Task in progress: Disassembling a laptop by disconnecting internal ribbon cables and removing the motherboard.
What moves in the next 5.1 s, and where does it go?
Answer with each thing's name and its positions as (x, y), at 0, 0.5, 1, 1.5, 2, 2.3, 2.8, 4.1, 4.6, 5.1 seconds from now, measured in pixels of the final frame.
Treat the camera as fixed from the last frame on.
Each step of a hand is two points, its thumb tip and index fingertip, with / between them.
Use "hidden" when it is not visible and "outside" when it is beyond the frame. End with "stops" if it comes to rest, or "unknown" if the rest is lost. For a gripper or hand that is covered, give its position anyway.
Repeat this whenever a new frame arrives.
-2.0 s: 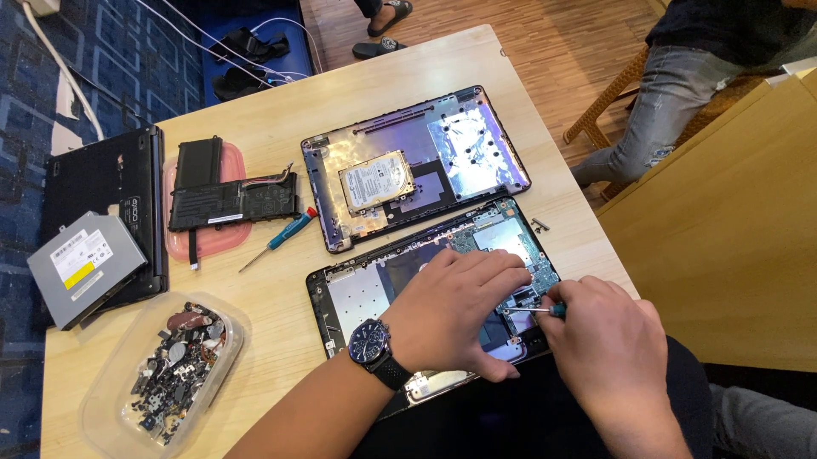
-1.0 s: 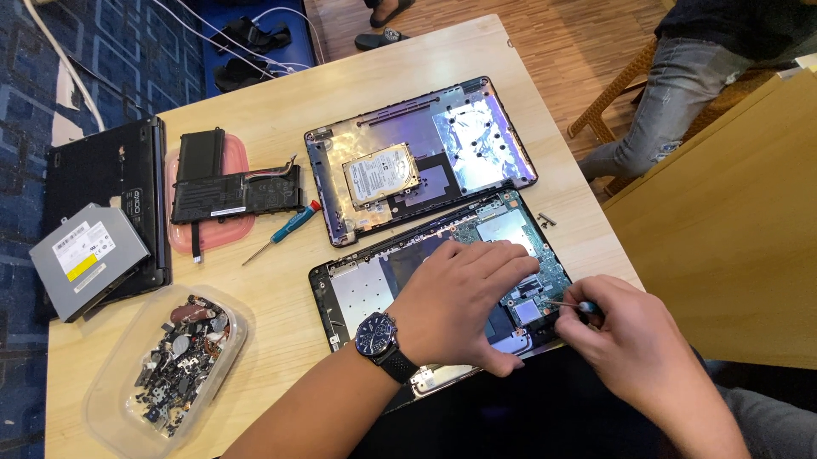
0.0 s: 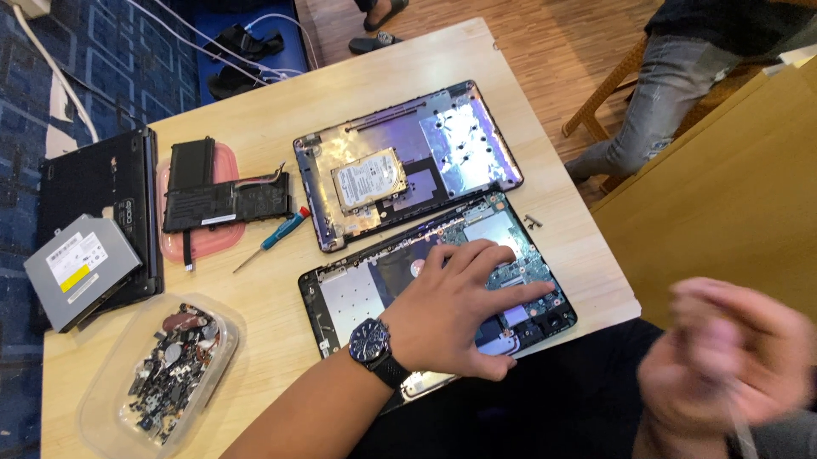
green laptop motherboard: (508, 249) (508, 249) (508, 249) (508, 249) (508, 249) (500, 257) (505, 259) (471, 207) (484, 223) (489, 223)
teal screwdriver with red cap: (730, 395) (595, 310) (595, 315) (594, 316) (595, 315) (609, 309) (611, 308) (610, 316) (597, 306) (558, 303)
left hand: (509, 365)/(549, 288) (524, 330)/(508, 236) (519, 341)/(496, 216) (473, 292)/(473, 205) (468, 288)/(472, 216) (470, 295)/(467, 233) (471, 288)/(467, 238) (427, 244)/(421, 212) (441, 240)/(433, 216) (442, 251)/(437, 223)
right hand: (725, 348)/(721, 293) (576, 266)/(569, 265) (587, 269)/(579, 266) (591, 268)/(581, 267) (586, 269)/(578, 267) (590, 271)/(580, 265) (592, 267)/(581, 268) (565, 288)/(560, 278) (552, 279)/(552, 254) (511, 275)/(517, 264)

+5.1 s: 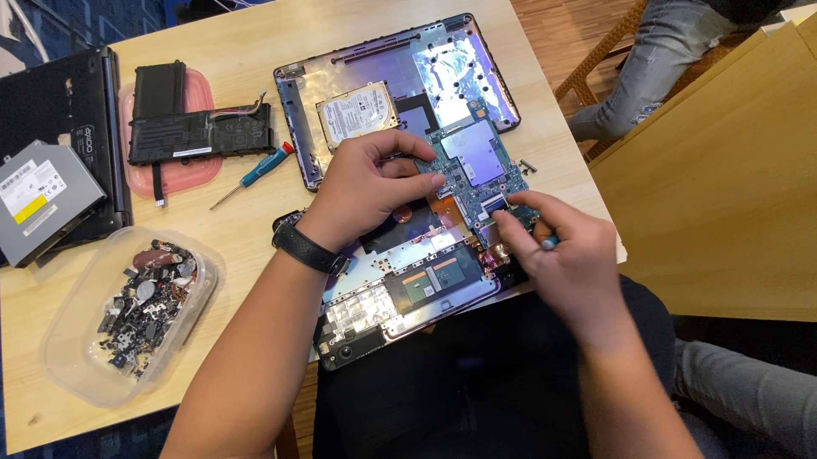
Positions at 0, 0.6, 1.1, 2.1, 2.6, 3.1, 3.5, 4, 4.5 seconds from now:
teal screwdriver with red cap: (548, 242) (525, 236) (529, 225) (517, 244) (567, 199) (555, 201) (538, 199) (574, 187) (558, 199)
left hand: (433, 189)/(428, 161) (441, 181)/(441, 154) (441, 179)/(441, 149) (445, 177)/(444, 149) (445, 176)/(442, 158) (444, 173)/(445, 153) (443, 173)/(445, 151) (443, 170)/(443, 146) (460, 172)/(447, 139)
right hand: (502, 214)/(509, 204) (490, 216)/(500, 208) (502, 214)/(501, 217) (489, 213)/(505, 202) (547, 209)/(554, 169) (552, 202)/(546, 199) (531, 198)/(528, 199) (552, 184)/(528, 204) (530, 202)/(522, 203)

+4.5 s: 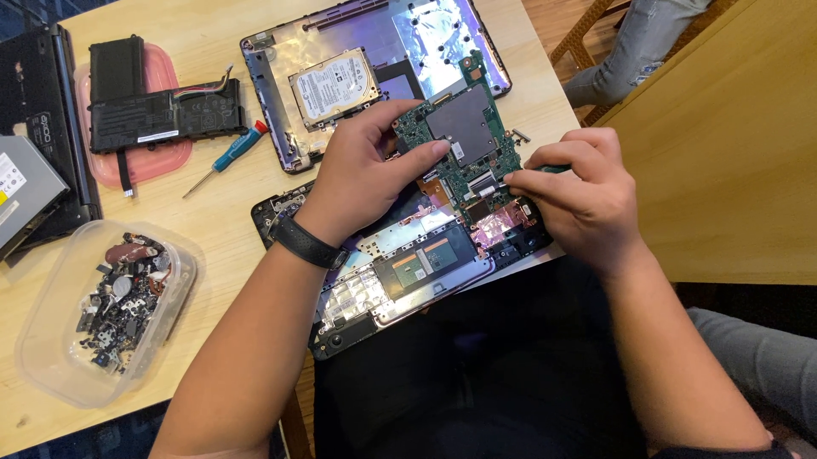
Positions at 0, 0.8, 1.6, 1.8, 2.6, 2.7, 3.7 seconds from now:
green laptop motherboard: (462, 138) (392, 65) (326, 72) (328, 71) (316, 81) stops
teal screwdriver with red cap: (549, 170) (567, 154) (586, 148) (556, 182) (649, 185) (648, 185) (640, 189)
left hand: (442, 145)/(428, 108) (367, 73)/(345, 36) (330, 92)/(283, 59) (355, 96)/(313, 58) (235, 314)/(219, 301) (156, 358)/(117, 348) (95, 398)/outside
right hand: (519, 174)/(510, 176) (564, 147)/(560, 149) (567, 140)/(558, 139) (510, 214)/(512, 160) (607, 135)/(590, 144) (603, 142)/(592, 144) (599, 145)/(586, 154)

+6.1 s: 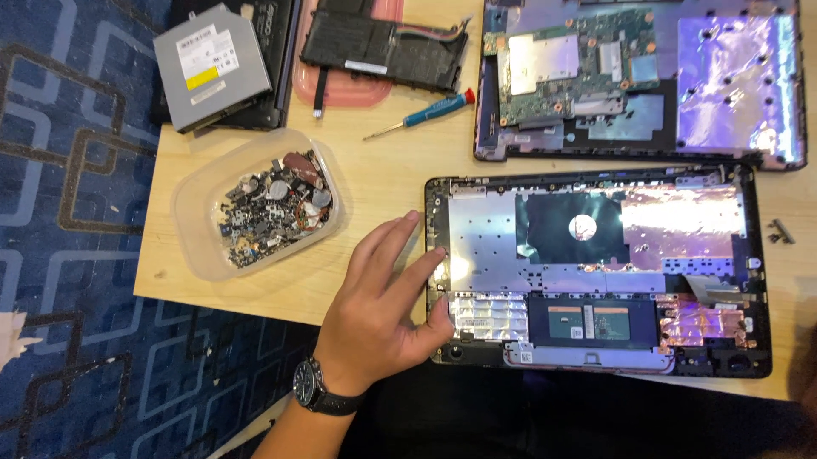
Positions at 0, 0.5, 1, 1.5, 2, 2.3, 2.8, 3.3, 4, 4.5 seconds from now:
teal screwdriver with red cap: hidden hidden hidden hidden outside (801, 367) (640, 375) (630, 402) (623, 392) (627, 389)
left hand: (445, 295)/(442, 255) (454, 301)/(446, 261) (455, 300)/(446, 252) (458, 305)/(440, 235) (463, 307)/(452, 249) (462, 304)/(453, 250) (461, 301)/(453, 251) (465, 301)/(453, 264) stops

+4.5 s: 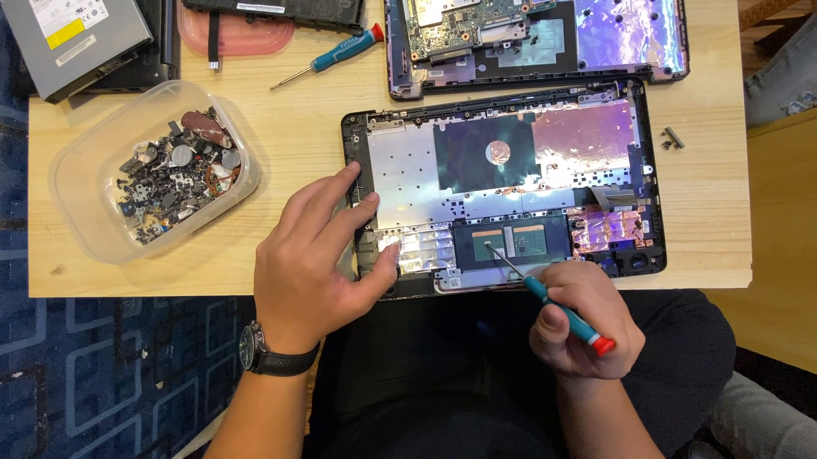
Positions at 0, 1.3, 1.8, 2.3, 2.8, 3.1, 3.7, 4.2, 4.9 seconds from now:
teal screwdriver with red cap: (549, 297) (551, 299) (549, 299) (550, 297) (558, 297) (600, 287) (601, 289) (624, 280) (631, 262)
left hand: (393, 239)/(376, 205) (394, 240)/(377, 205) (394, 239)/(377, 203) (394, 239)/(377, 206) (395, 239)/(376, 204) (396, 239)/(377, 205) (394, 238)/(377, 205) (405, 358)/(405, 332) (543, 318)/(555, 257)
right hand: (554, 307)/(549, 302) (557, 308)/(552, 302) (555, 305)/(551, 302) (558, 305)/(552, 303) (568, 305)/(561, 300) (613, 287)/(603, 287) (616, 287)/(605, 288) (659, 282)/(643, 276) (676, 255)/(664, 262)

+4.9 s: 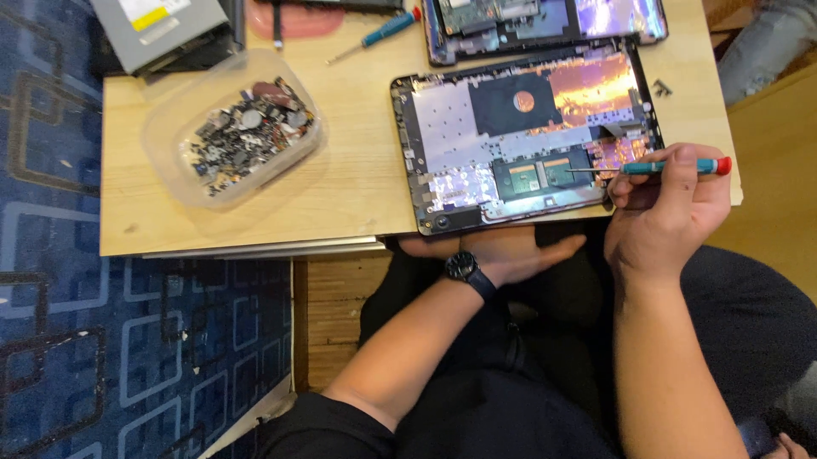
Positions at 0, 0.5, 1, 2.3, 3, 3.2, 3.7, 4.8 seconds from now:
teal screwdriver with red cap: (648, 167) (651, 152) (526, 170) hidden hidden hidden hidden hidden
left hand: (571, 250)/(573, 201) (538, 281)/(516, 248) outside (469, 6)/(455, 26) (473, 13)/(459, 31) (474, 14)/(458, 34) (475, 15)/(458, 34) (480, 23)/(465, 36)
right hand: (685, 150)/(675, 163) (676, 137)/(673, 153) (536, 168)/(580, 153) (445, 214)/(469, 211) (448, 203)/(428, 197) (433, 210)/(459, 189) (447, 199)/(414, 194) (436, 202)/(441, 202)

